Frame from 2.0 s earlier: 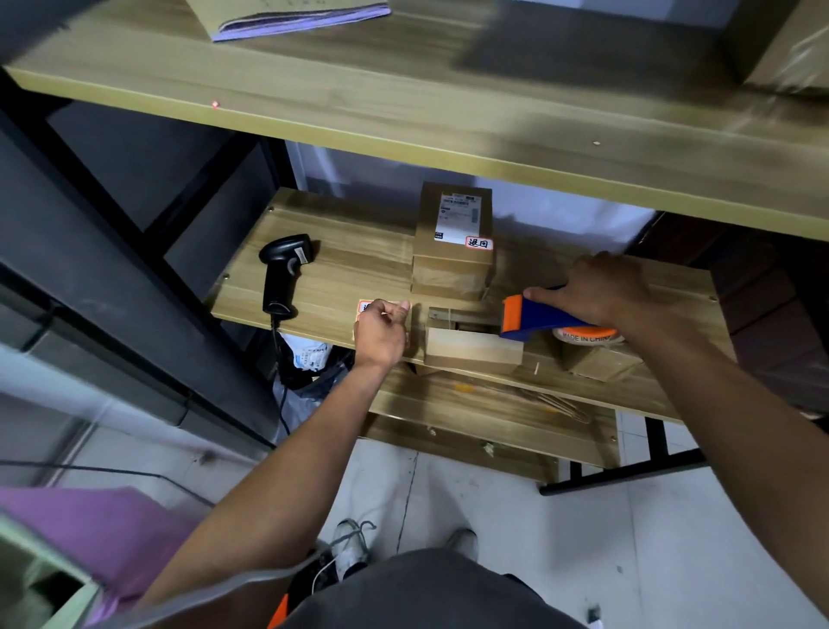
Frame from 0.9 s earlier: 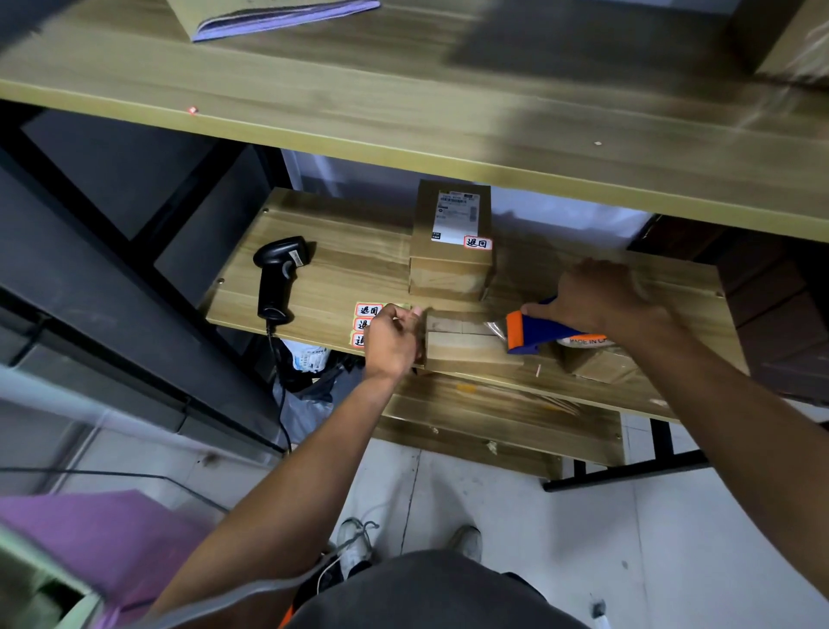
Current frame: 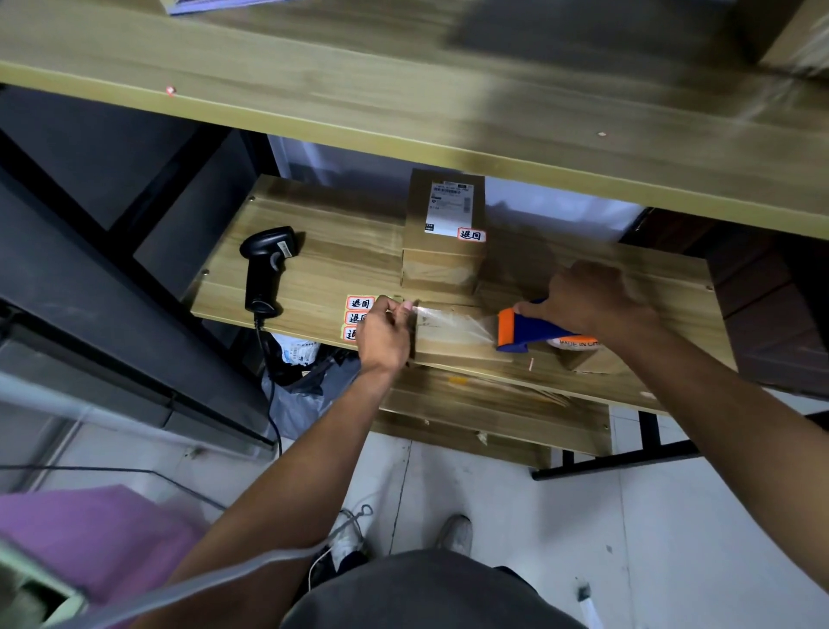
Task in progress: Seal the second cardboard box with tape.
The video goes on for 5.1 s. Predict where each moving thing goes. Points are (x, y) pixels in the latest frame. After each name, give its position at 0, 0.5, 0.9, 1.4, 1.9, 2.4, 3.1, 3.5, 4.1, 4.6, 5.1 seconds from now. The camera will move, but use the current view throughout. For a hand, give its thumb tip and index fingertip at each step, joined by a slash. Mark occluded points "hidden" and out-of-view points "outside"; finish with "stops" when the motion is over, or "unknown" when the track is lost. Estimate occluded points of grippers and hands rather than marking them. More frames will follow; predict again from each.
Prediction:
small flat cardboard box: (457, 333) (457, 333) (457, 333) (457, 333) (457, 333) (457, 333) (457, 335) (455, 349) (457, 355) stops
orange and blue tape dispenser: (551, 329) (549, 329) (547, 329) (547, 328) (543, 330) (546, 333) (529, 347) (542, 374) (557, 387) (558, 390) (564, 394)
left hand: (405, 300)/(401, 317) (399, 307)/(398, 322) (402, 316)/(403, 325) (409, 319)/(403, 323) (411, 311)/(406, 333) (427, 313)/(414, 319) (454, 372)/(466, 301) (459, 396)/(462, 313) (462, 397)/(464, 306) stops
right hand: (515, 305)/(569, 310) (516, 304)/(568, 309) (516, 305)/(568, 310) (514, 304)/(566, 309) (511, 302)/(556, 301) (516, 304)/(560, 302) (504, 311)/(535, 300) (514, 336)/(559, 359) (551, 355)/(574, 392) (549, 363)/(573, 382) (560, 363)/(575, 391)

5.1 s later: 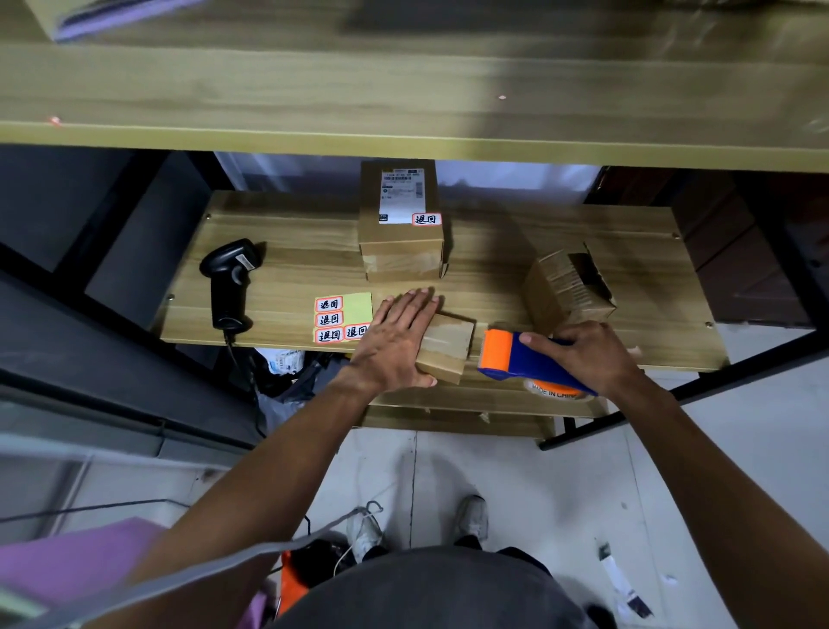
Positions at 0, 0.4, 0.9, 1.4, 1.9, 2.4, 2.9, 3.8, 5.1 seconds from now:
small flat cardboard box: (429, 342) (429, 342) (428, 342) (429, 341) (428, 340) (431, 328) stops
orange and blue tape dispenser: (535, 363) (538, 365) (518, 360) (506, 363) (525, 359) (553, 343) (534, 337) (507, 292) (506, 300)
left hand: (439, 383)/(432, 291) (440, 381)/(431, 291) (439, 381)/(433, 291) (440, 378)/(433, 291) (441, 377)/(431, 291) (456, 364)/(422, 286) (452, 358)/(432, 299) (420, 358)/(413, 298) (423, 365)/(408, 301)
right hand: (525, 333)/(547, 358) (531, 335)/(547, 357) (499, 335)/(552, 355) (488, 336)/(530, 359) (528, 330)/(551, 369) (557, 370)/(572, 354) (522, 351)/(544, 345) (492, 312)/(509, 296) (452, 369)/(437, 317)

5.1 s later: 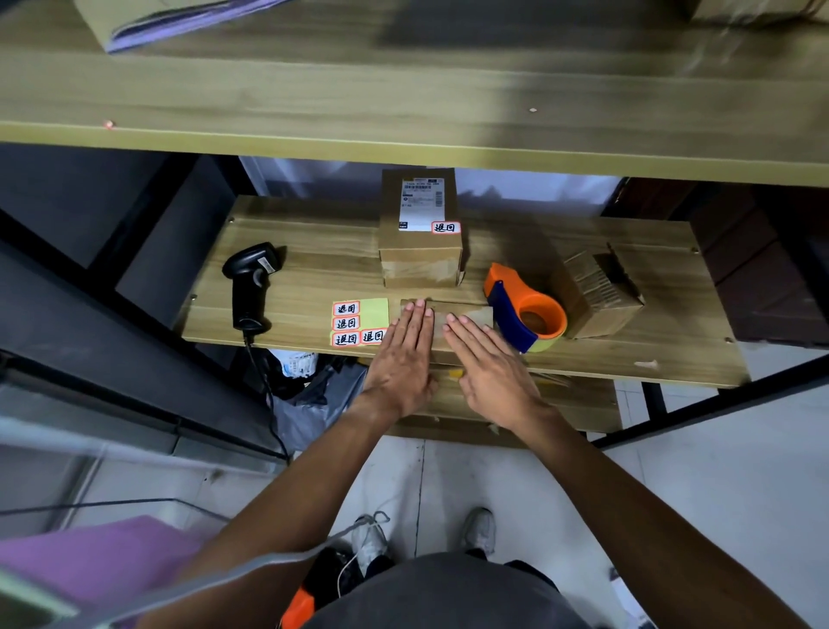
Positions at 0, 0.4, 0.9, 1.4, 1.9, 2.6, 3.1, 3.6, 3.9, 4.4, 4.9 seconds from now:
small flat cardboard box: (444, 333) (446, 332) (447, 337) (444, 336) (443, 348) (442, 353) (443, 350) (446, 348) (440, 349) (440, 343) (447, 350)
left hand: (439, 372)/(426, 307) (449, 372)/(426, 307) (427, 339)/(400, 307) (428, 338)/(391, 318) (428, 351)/(390, 332) (431, 352)/(409, 350) (407, 348)/(402, 352) (402, 342)/(407, 352) (385, 334)/(406, 343) (385, 313)/(397, 320) (443, 340)/(418, 328)
right hand: (467, 377)/(454, 324) (465, 373)/(463, 324) (473, 357)/(492, 327) (477, 354)/(498, 323) (478, 365)/(500, 336) (477, 350)/(494, 337) (491, 337)/(496, 325) (494, 337)/(496, 329) (487, 341)/(491, 331) (489, 322)/(487, 312) (446, 343)/(486, 324)

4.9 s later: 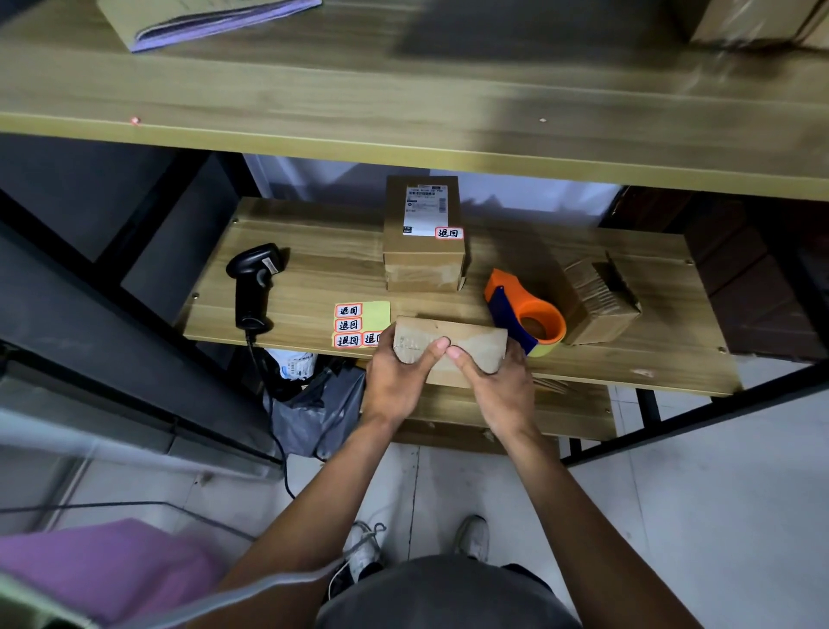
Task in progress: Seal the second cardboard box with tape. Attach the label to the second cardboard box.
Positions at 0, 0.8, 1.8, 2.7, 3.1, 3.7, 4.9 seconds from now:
small flat cardboard box: (449, 353) (451, 352) (446, 334) stops
yellow sheet of stickers: (361, 324) (361, 324) (366, 334) (366, 341) (386, 320) (425, 330) (360, 323)
red-bordered white sticker label: (374, 338) (374, 338) (379, 351) (379, 355) (402, 337) (444, 346) (475, 341)
left hand: (447, 342)/(421, 330) (388, 322)/(414, 330) (346, 353)/(354, 360) (350, 353)/(358, 345) (372, 334)/(378, 327) (412, 331)/(420, 331) (340, 320)/(350, 320)
right hand: (450, 345)/(488, 328) (503, 340)/(490, 345) (472, 333)/(496, 324) (403, 362)/(401, 354) (414, 342)/(414, 316) (462, 348)/(458, 334) (489, 340)/(490, 335)

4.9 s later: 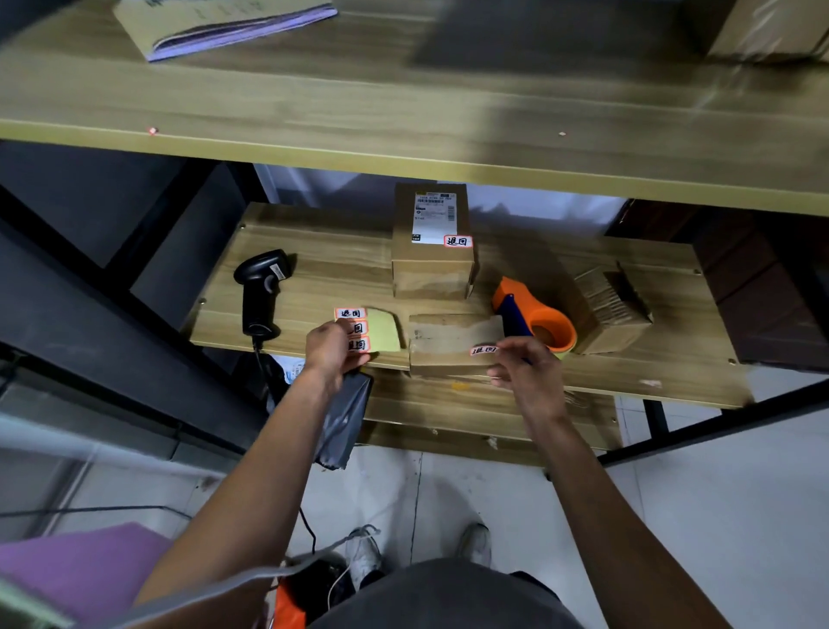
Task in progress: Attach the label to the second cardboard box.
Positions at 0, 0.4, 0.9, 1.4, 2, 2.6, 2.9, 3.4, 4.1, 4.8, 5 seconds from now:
small flat cardboard box: (456, 344) (456, 344) (456, 344) (456, 344) (456, 344) (456, 344) (456, 344) (453, 350) (450, 360) (450, 367) (449, 369)
red-bordered white sticker label: (484, 350) (491, 354) (508, 351) (507, 345) (487, 348) (485, 349) (485, 351) (486, 353) (483, 362) (480, 367) (480, 372)
left hand: (348, 328)/(357, 327) (347, 325)/(335, 318) (469, 352)/(468, 312) (460, 365)/(473, 327) (453, 373)/(475, 335) (458, 372)/(474, 344) (460, 381)/(475, 350) (455, 407)/(473, 349) (471, 438)/(470, 360) (454, 430)/(467, 366) (451, 430)/(457, 364)
right hand: (499, 350)/(499, 345) (506, 357)/(505, 349) (520, 358)/(522, 352) (523, 352)/(523, 345) (502, 350)/(505, 337) (499, 348)/(503, 334) (498, 350)/(503, 339) (484, 361)/(505, 353) (493, 347)/(488, 360) (488, 358)/(497, 377) (482, 360)/(498, 372)

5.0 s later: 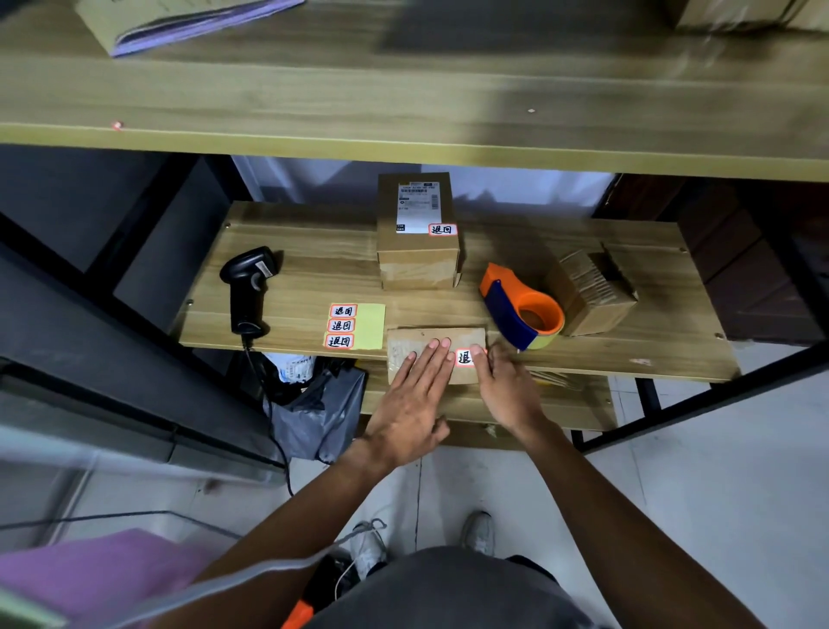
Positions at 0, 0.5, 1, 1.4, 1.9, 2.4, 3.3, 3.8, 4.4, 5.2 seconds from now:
small flat cardboard box: (437, 355) (437, 355) (437, 347) (437, 343) (438, 342) (438, 343) (437, 343) (437, 342) (439, 337) (427, 312)
red-bordered white sticker label: (470, 358) (472, 355) (471, 348) (471, 340) (470, 342) (472, 341) (470, 342) (470, 342) (472, 338) hidden
left hand: (444, 417)/(446, 351) (437, 381)/(444, 340) (440, 368)/(440, 324) (442, 361)/(441, 317) (442, 364)/(441, 319) (443, 363)/(441, 318) (443, 363)/(440, 317) (443, 364)/(441, 317) (406, 358)/(442, 311) (420, 338)/(429, 322)
right hand: (471, 346)/(489, 358) (461, 352)/(489, 345) (459, 338)/(480, 357) (472, 329)/(478, 356) (486, 336)/(478, 351) (467, 337)/(471, 356) (477, 325)/(476, 348) (480, 329)/(475, 347) (481, 348)/(481, 362) (494, 346)/(483, 361)

